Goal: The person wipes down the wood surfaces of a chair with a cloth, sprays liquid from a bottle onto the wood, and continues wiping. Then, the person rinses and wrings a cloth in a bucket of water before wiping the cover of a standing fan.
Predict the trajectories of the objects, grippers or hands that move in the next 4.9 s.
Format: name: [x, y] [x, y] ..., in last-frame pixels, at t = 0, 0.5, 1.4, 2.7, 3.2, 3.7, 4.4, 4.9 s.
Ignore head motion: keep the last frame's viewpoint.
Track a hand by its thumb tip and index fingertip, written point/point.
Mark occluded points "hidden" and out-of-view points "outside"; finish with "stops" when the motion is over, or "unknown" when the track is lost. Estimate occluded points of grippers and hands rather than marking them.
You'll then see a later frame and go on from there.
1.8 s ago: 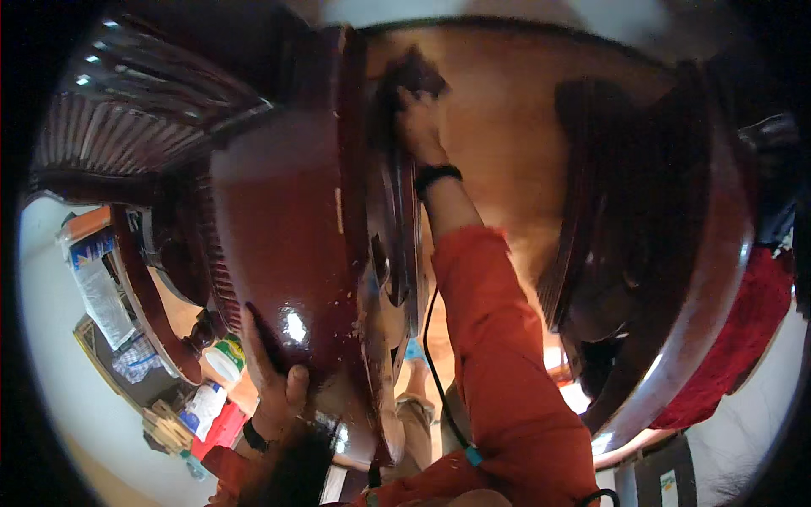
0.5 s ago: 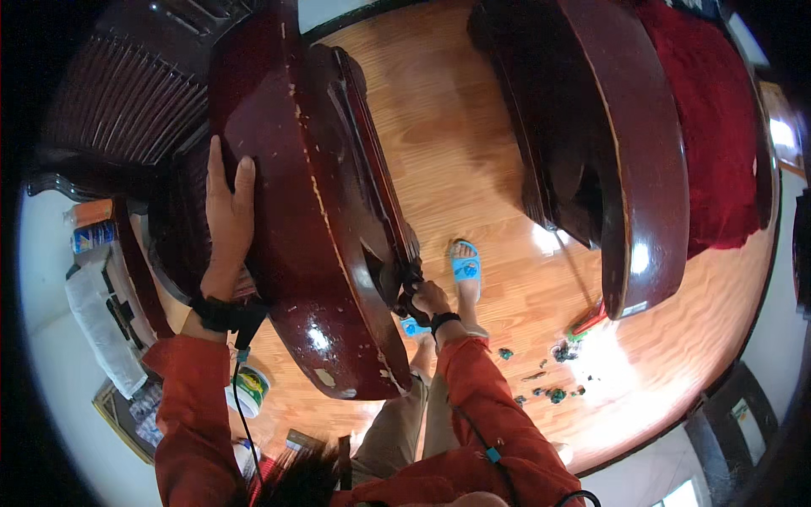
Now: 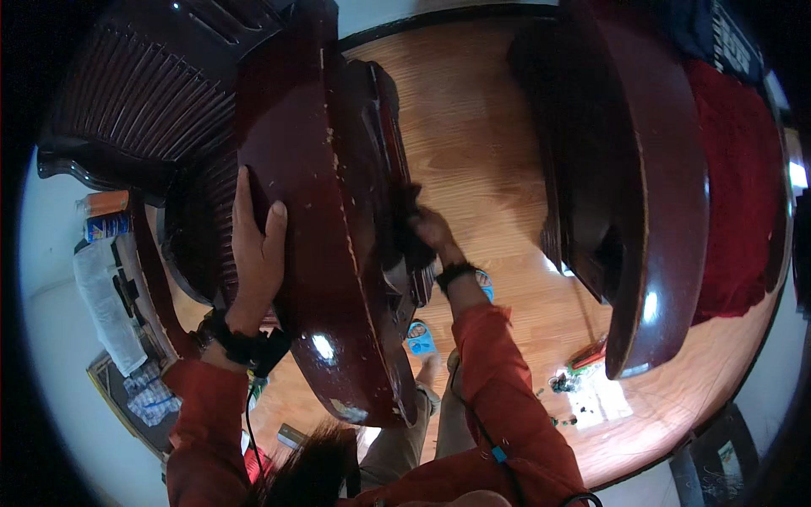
dark brown cloth: [411, 222] [430, 315] [364, 79] [399, 210] [348, 82] [337, 138] [385, 242] [425, 302]
left hand: [277, 199]/[244, 165] [272, 219]/[234, 183] [273, 239]/[227, 208] [267, 228]/[228, 192] [277, 235]/[237, 200] [264, 233]/[230, 199] [258, 196]/[232, 165] [273, 174]/[238, 145]
right hand: [407, 213]/[409, 200] [413, 294]/[415, 292] [363, 82]/[367, 77] [398, 190]/[397, 180] [341, 60]/[347, 66] [339, 167]/[325, 154] [362, 288]/[351, 271] [432, 280]/[420, 274]

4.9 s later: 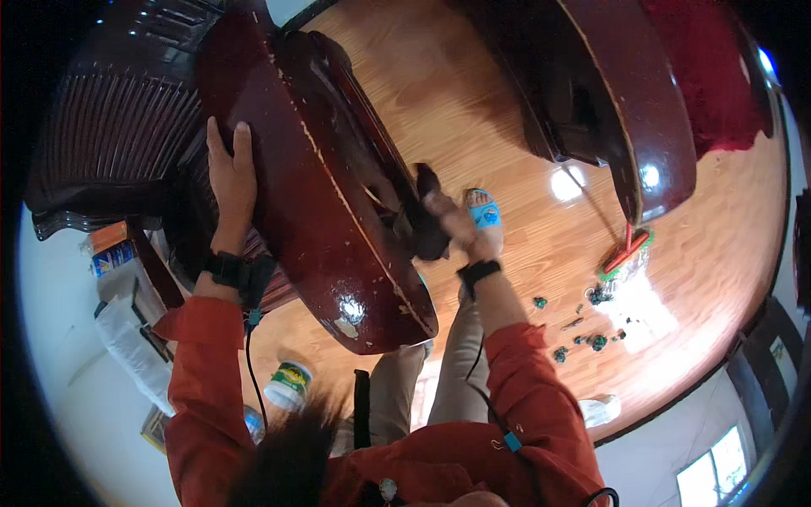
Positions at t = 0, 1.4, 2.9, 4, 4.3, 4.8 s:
dark brown cloth: [428, 222] [406, 385] [396, 257] [452, 273] [426, 265] [353, 208]
left hand: [243, 122]/[211, 117] [380, 366]/[388, 342] [375, 232]/[378, 220] [425, 250]/[433, 249] [408, 254]/[416, 253] [371, 213]/[376, 210]
right hand: [428, 196]/[416, 197] [400, 397]/[404, 378] [349, 285]/[339, 261] [344, 284]/[332, 257] [347, 283]/[338, 258] [356, 288]/[347, 267]

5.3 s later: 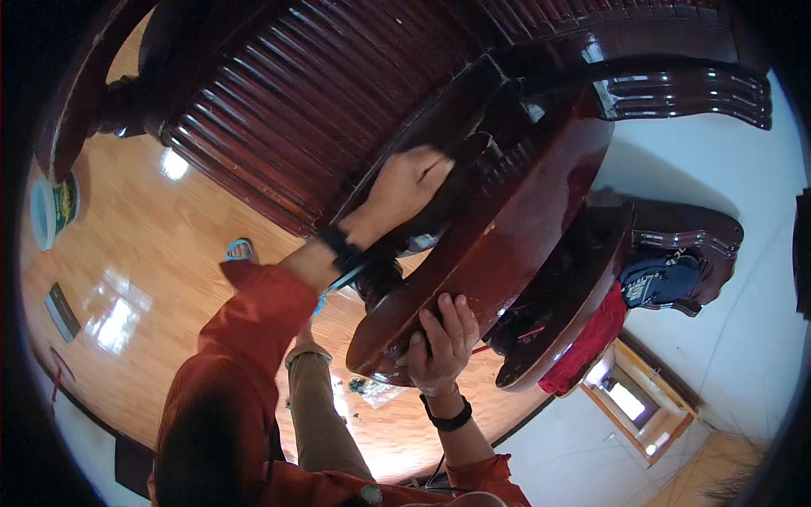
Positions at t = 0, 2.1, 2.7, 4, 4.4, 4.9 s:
dark brown cloth: [456, 171] [364, 197] [266, 121] [347, 10] [428, 72] outside
left hand: [446, 167]/[442, 166] [327, 172]/[327, 159] [266, 102]/[265, 93] outside outside outside
right hand: [421, 332]/[424, 310] [425, 329]/[434, 309] [423, 327]/[431, 310] [339, 13]/[349, 14] [413, 65]/[419, 68] outside

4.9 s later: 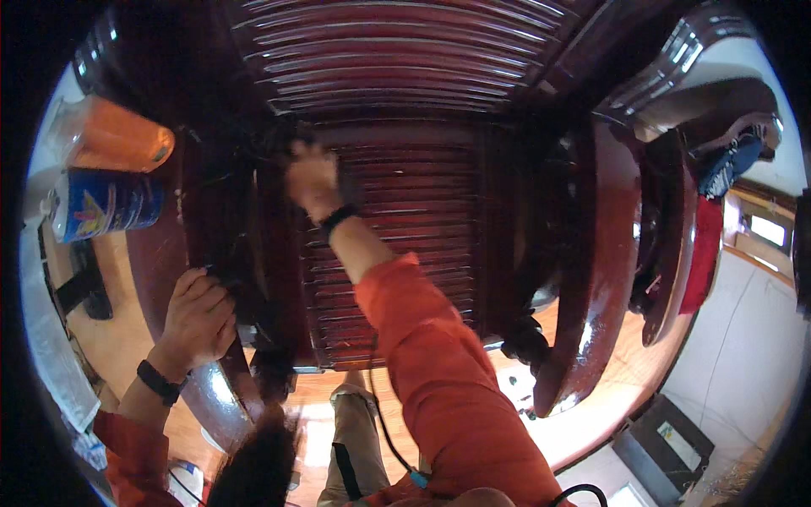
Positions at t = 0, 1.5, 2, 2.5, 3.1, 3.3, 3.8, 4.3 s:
dark brown cloth: [302, 152] [464, 163] [485, 154] [510, 191] hidden hidden hidden hidden
left hand: [231, 315]/[230, 304] [231, 315]/[228, 308] [231, 310]/[227, 306] [243, 308]/[235, 307] [254, 292]/[247, 289] [248, 292]/[242, 291] [256, 294]/[249, 287] [267, 292]/[259, 292]
right hand: [302, 165]/[299, 151] [439, 166]/[471, 142] [470, 176]/[483, 144] [529, 197]/[540, 163] unknown

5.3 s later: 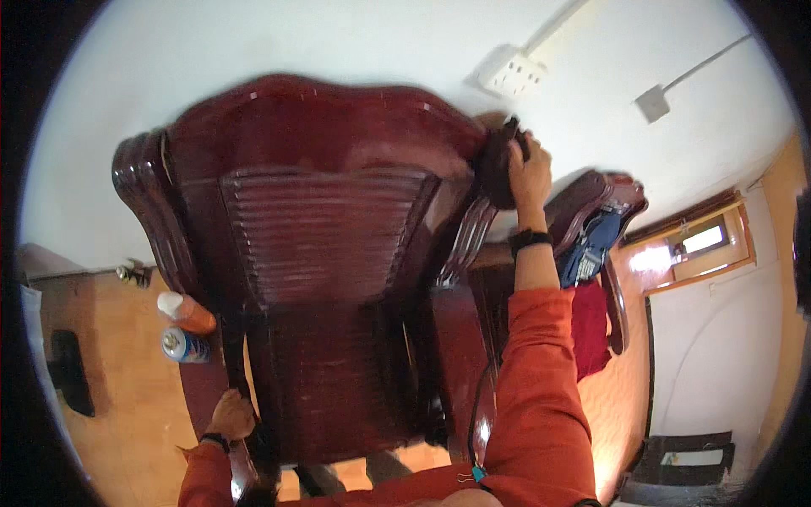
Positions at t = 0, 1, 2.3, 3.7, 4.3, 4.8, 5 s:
dark brown cloth: [502, 165] [443, 282] [312, 478] [243, 462] [261, 479] outside outside
blue aerosol can: [186, 346] [186, 346] [186, 346] [194, 348] [139, 349] [142, 291] [146, 288]
left hand: [249, 414]/[243, 412] [250, 419]/[243, 417] outside [203, 361]/[178, 330] [150, 357]/[142, 336] [147, 292]/[138, 282] [150, 290]/[140, 281]
right hand: [508, 141]/[526, 132] [445, 293]/[455, 288] [312, 468]/[308, 448] [243, 478]/[246, 462] [265, 493]/[283, 483] outside outside

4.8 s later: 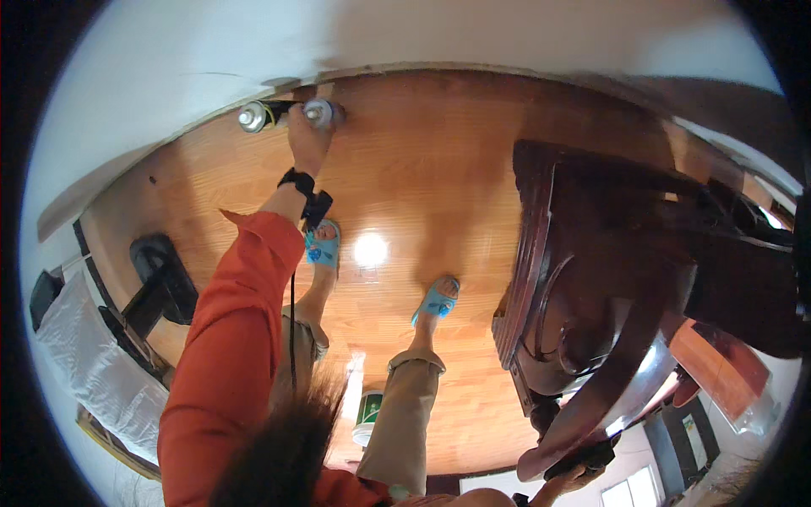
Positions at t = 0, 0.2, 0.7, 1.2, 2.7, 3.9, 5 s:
dark brown cloth: [583, 459] [584, 463] [580, 454] [581, 438] [591, 458] [485, 352] [483, 279]
orange spray bottle with white nozzle: [722, 371] [722, 371] [722, 371] [745, 391] [313, 136] stops
left hand: [336, 117]/[313, 102] [336, 110]/[312, 97] [366, 139]/[341, 118] [700, 405]/[769, 355] [289, 155]/[277, 137] [417, 325]/[420, 311] [508, 306]/[512, 294]
right hand: [585, 459]/[604, 453] [588, 464]/[605, 457] [580, 464]/[594, 457] [570, 446]/[592, 438] [591, 467]/[606, 458] [503, 332]/[512, 321] [569, 394]/[615, 371]

